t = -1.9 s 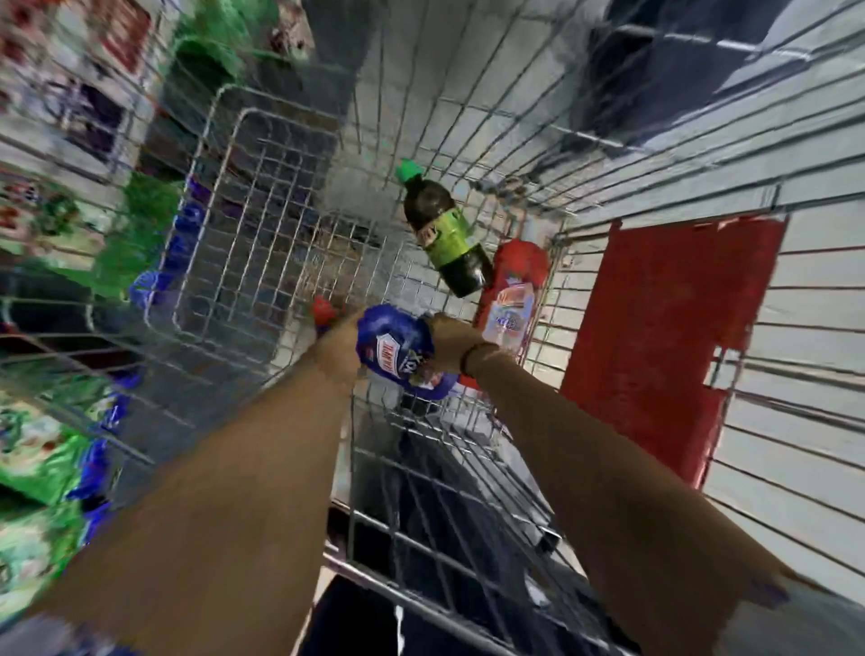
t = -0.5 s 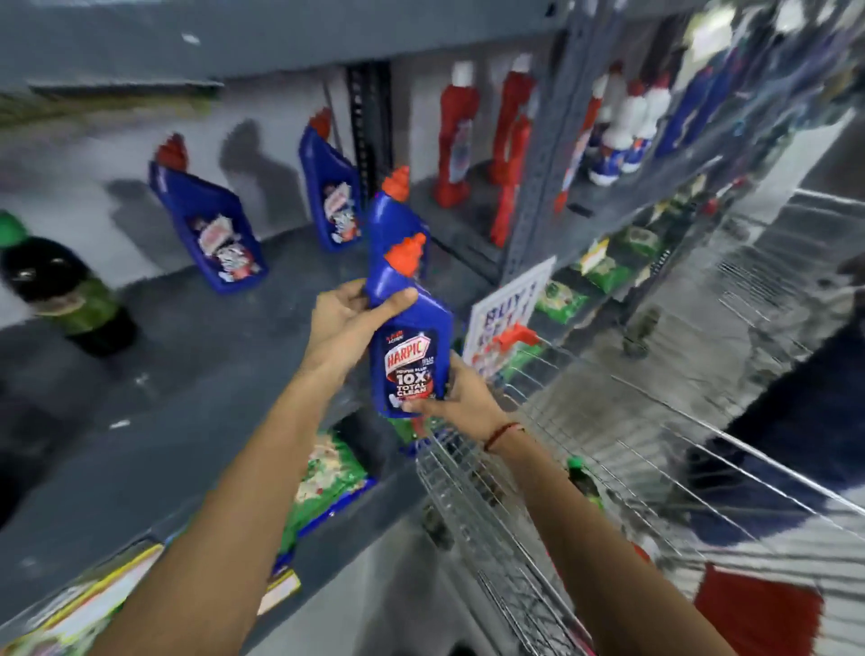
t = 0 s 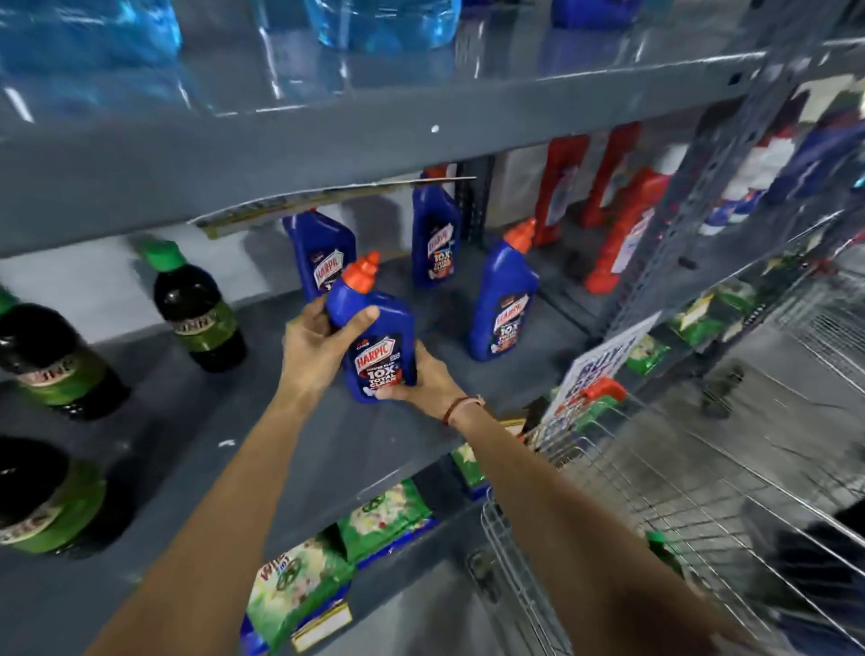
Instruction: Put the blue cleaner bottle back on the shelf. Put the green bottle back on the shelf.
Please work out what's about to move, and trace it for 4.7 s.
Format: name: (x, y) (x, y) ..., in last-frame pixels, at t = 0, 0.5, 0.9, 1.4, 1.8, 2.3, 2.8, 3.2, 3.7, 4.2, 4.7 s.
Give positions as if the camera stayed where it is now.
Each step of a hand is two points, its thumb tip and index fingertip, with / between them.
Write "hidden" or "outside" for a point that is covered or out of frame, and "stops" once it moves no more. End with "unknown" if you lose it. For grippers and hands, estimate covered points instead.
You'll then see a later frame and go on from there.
dark green Sunny bottle: (662, 555) (662, 555) (662, 555) (679, 590) (672, 592) (681, 529) (516, 429) (236, 437) (203, 435) (209, 441) (209, 441)
left hand: (374, 315)/(363, 295) (373, 397)/(343, 384) (618, 501)/(607, 477) (675, 581)/(649, 597) (660, 556)/(662, 574) (685, 488)/(682, 494) (524, 400)/(523, 379) (212, 414)/(205, 380) (171, 421)/(155, 393) (556, 539)/(544, 503) (658, 645)/(646, 633)
right hand: (375, 395)/(395, 347) (404, 395)/(424, 359) (647, 544)/(651, 536) (653, 628)/(695, 629) (655, 635)/(660, 629) (670, 583)/(667, 568) (491, 517)/(510, 465) (212, 533)/(250, 454) (207, 513)/(244, 436) (610, 529)/(617, 526) outside

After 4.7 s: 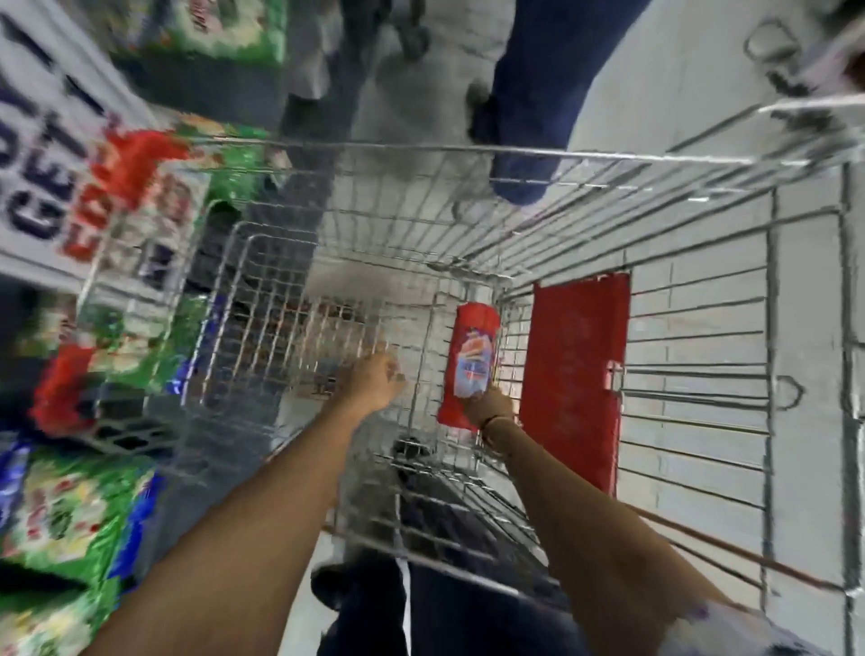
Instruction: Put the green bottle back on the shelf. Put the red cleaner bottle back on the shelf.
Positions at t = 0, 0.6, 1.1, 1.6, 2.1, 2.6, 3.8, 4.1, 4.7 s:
red Harpic cleaner bottle: (472, 361) (470, 355) (423, 331) (337, 297) outside hidden hidden hidden hidden
left hand: (402, 381)/(395, 374) (477, 367)/(463, 362) (420, 347)/(419, 338) (343, 322)/(329, 295) outside unknown
right hand: (455, 391)/(468, 393) (447, 396)/(482, 380) (402, 388)/(428, 362) (339, 395)/(365, 342) outside unknown

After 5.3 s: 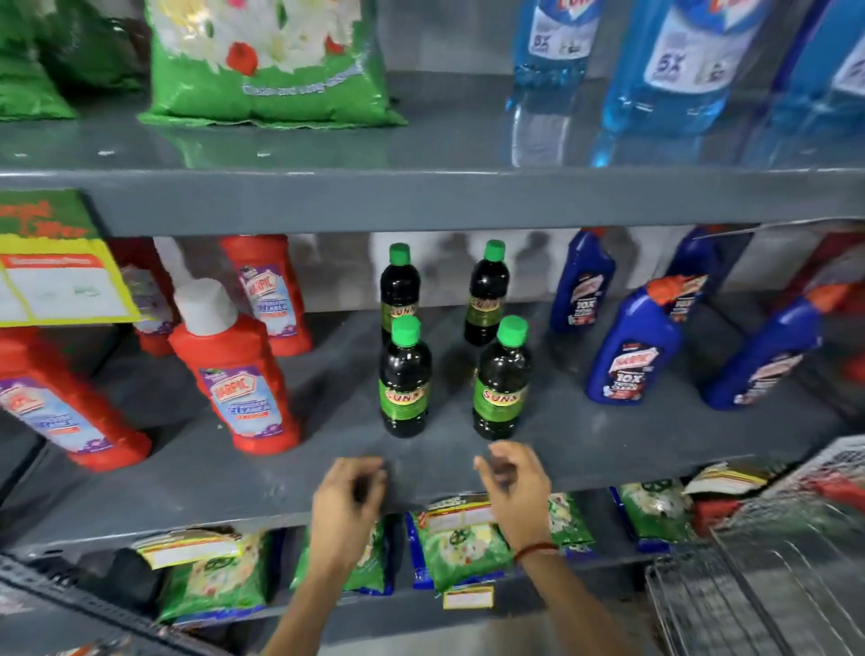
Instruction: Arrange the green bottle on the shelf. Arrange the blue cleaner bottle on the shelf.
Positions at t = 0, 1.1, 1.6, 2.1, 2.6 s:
blue Harpic cleaner bottle: (635, 350) (635, 350) (635, 350) (641, 360) (647, 366)
dark green Sunny bottle: (501, 383) (519, 376) stops
left hand: (381, 476)/(383, 466) (509, 432)/(485, 398) (601, 435)/(581, 408) (616, 413)/(599, 389) (629, 422)/(606, 395)
right hand: (476, 461)/(485, 448) (525, 429)/(533, 386) (642, 414)/(668, 391) (644, 412)/(650, 381) (648, 419)/(655, 390)

